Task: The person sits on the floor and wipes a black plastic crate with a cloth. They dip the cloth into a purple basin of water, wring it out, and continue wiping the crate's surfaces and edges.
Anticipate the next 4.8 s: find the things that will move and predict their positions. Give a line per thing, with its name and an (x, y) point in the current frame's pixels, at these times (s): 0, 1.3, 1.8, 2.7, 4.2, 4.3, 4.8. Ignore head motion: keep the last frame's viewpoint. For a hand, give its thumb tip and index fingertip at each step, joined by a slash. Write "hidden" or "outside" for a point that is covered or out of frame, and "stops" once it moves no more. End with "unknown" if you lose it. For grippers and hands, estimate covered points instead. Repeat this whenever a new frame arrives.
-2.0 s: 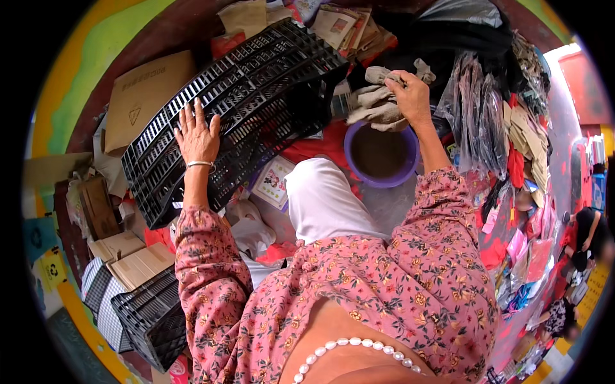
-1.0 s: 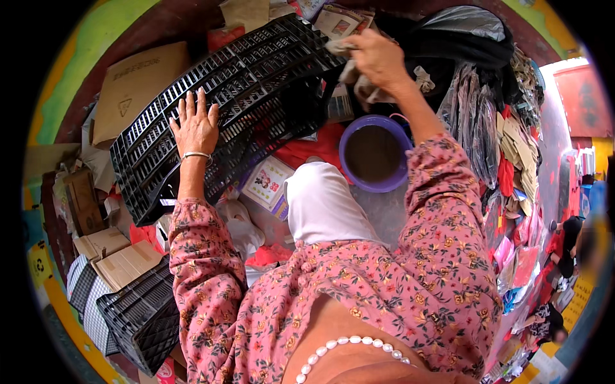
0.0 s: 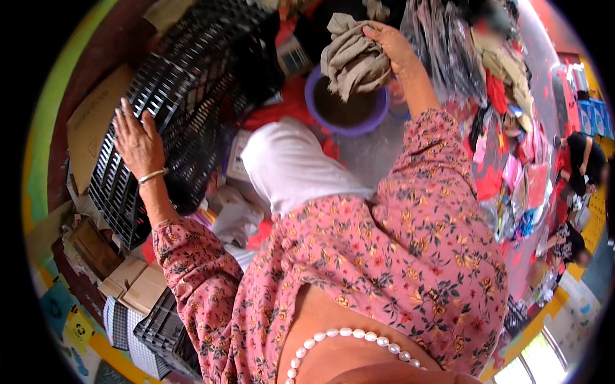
grey-beige cloth: (353, 60) (370, 101) (388, 102) (349, 111) (370, 113) (374, 112) (360, 108)
left hand: (148, 110)/(124, 99) (319, 112)/(325, 92) (347, 114)/(345, 98) (340, 116)/(336, 93) (363, 98)/(372, 108) (372, 100)/(374, 108) (363, 129)/(358, 110)
right hand: (363, 29)/(352, 28) (399, 92)/(396, 85) (439, 84)/(428, 78) (362, 128)/(361, 110) (398, 96)/(383, 94) (391, 92)/(382, 91) (364, 91)/(369, 95)

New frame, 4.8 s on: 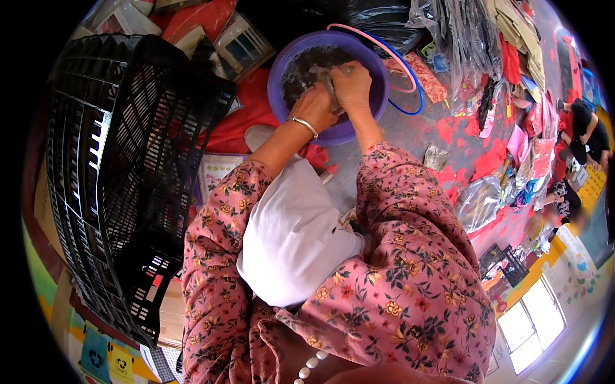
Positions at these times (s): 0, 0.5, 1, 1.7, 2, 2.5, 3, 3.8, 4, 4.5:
grey-beige cloth: (332, 86) (343, 86) (348, 97) (351, 76) (333, 71) (352, 93) (336, 90) (333, 97) (342, 100) (337, 83)
left hand: (338, 112)/(329, 88) (333, 83)/(345, 86) (365, 113)/(359, 101) (353, 105)/(334, 57) (337, 96)/(333, 80) (353, 111)/(362, 107) (353, 112)/(331, 89) (311, 78)/(311, 82) (318, 70)/(321, 80) (332, 100)/(329, 61)
right hand: (334, 66)/(341, 69) (379, 60)/(349, 59) (351, 69)/(349, 64) (350, 50)/(350, 53) (372, 51)/(348, 50) (346, 68)/(355, 61) (331, 69)/(339, 66) (341, 73)/(352, 74) (350, 76)/(352, 74) (357, 69)/(337, 65)

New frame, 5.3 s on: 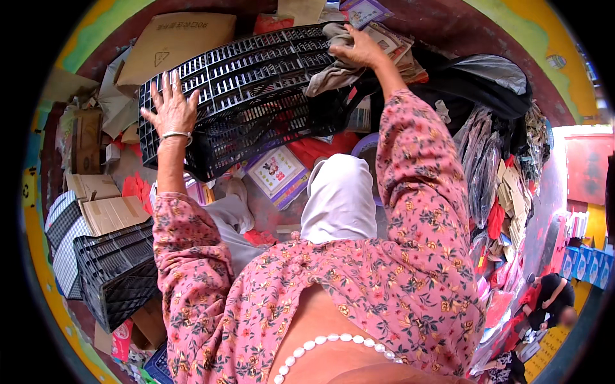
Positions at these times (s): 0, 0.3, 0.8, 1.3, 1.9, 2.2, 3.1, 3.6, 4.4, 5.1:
grey-beige cloth: (334, 67) (320, 69) (241, 47) (351, 52) (291, 63) (360, 60) (369, 45) (373, 64) (244, 69) (326, 52)
left hand: (193, 92)/(175, 72) (195, 106)/(176, 92) (190, 109)/(174, 96) (192, 120)/(175, 104) (190, 109)/(174, 96) (194, 110)/(177, 95) unknown
right hand: (331, 49)/(344, 24) (319, 49)/(321, 41) (259, 48)/(245, 45) (361, 28)/(356, 25) (279, 72)/(275, 61) (374, 68)/(370, 56) (382, 58)/(371, 46) (353, 79)/(355, 75) (205, 91)/(195, 87) (333, 39)/(327, 31)

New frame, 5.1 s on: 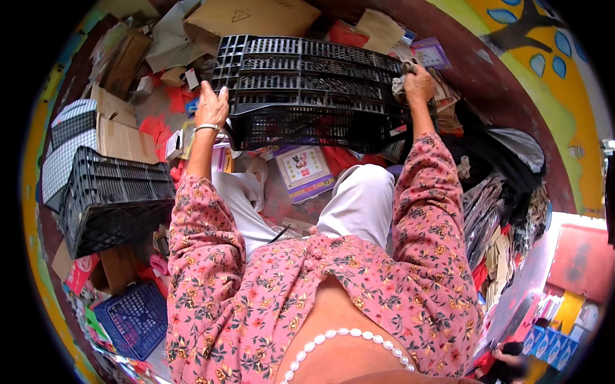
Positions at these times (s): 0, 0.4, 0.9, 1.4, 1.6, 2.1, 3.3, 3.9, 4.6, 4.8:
grey-beige cloth: (401, 83) (275, 63) (378, 64) (293, 78) (293, 70) (303, 78) (426, 104) (388, 107) (398, 113) (406, 107)
black plastic crate: (309, 93) (324, 87) (318, 94) (318, 98) (319, 95) (324, 88) (313, 89) (321, 97) (314, 94) (312, 93)
left hand: (223, 86)/(203, 80) (221, 83)/(216, 79) (223, 76)/(215, 73) (216, 77)/(223, 68) (219, 79)/(224, 70) (210, 81)/(215, 73) (201, 80)/(203, 77) (214, 79)/(217, 72) stops
right hand: (412, 74)/(410, 66) (226, 70)/(221, 65) (379, 65)/(374, 60) (238, 98)/(234, 93) (291, 85)/(282, 76) (248, 68)/(252, 61) (415, 106)/(411, 96) (384, 88)/(385, 85) (409, 83)/(412, 78) (421, 83)/(426, 75)

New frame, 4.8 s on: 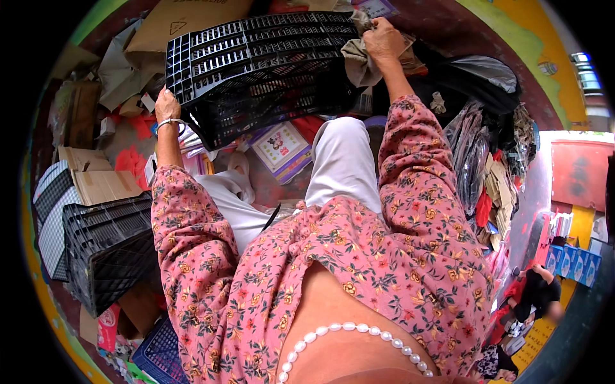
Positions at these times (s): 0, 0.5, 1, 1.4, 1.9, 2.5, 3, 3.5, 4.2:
grey-beige cloth: (360, 56) (335, 55) (328, 59) (312, 51) (315, 52) (298, 52) (349, 52) (373, 57) (336, 37)
black plastic crate: (264, 73) (274, 73) (275, 72) (275, 72) (272, 71) (274, 67) (264, 66) (257, 78) (281, 58)
left hand: (165, 89)/(168, 83) (167, 88)/(168, 83) (170, 85)/(171, 80) (169, 87)/(170, 81) (170, 85)/(171, 80) (172, 85)/(174, 80) (163, 89)/(164, 84) (153, 97)/(153, 93) (269, 79)/(275, 41)
right hand: (368, 30)/(370, 21) (289, 52)/(295, 48) (318, 37)/(327, 31) (268, 47)/(270, 43) (267, 47)/(268, 44) (250, 55)/(248, 54) (374, 18)/(374, 17) (367, 33)/(375, 27) (347, 22)/(349, 20)

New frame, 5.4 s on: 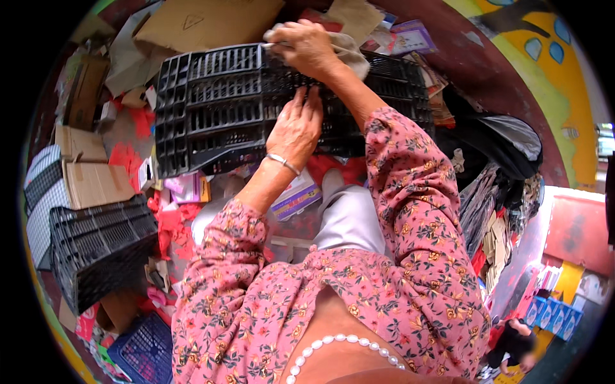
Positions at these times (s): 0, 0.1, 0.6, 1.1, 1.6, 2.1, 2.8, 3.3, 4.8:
grey-beige cloth: (341, 51) (307, 52) (371, 56) (314, 36) (421, 80) (385, 78) (410, 102) (443, 131) (401, 94)
black plastic crate: (283, 104) (282, 109) (274, 106) (290, 101) (307, 103) (314, 101) (309, 106) (302, 106) (299, 107)
left hand: (312, 122)/(318, 101) (312, 126)/(317, 105) (316, 117)/(319, 96) (309, 113)/(314, 93) (305, 118)/(315, 96) (294, 112)/(308, 91) (283, 107)/(298, 86) (294, 109)/(305, 88) (241, 109)/(258, 86)
right hand: (275, 49)/(278, 43) (247, 55)/(246, 49) (372, 36)/(373, 36) (329, 45)/(320, 39) (423, 68)/(424, 60) (381, 98)/(377, 85) (414, 105)/(424, 92) (453, 127)/(460, 115) (418, 78)/(420, 77)

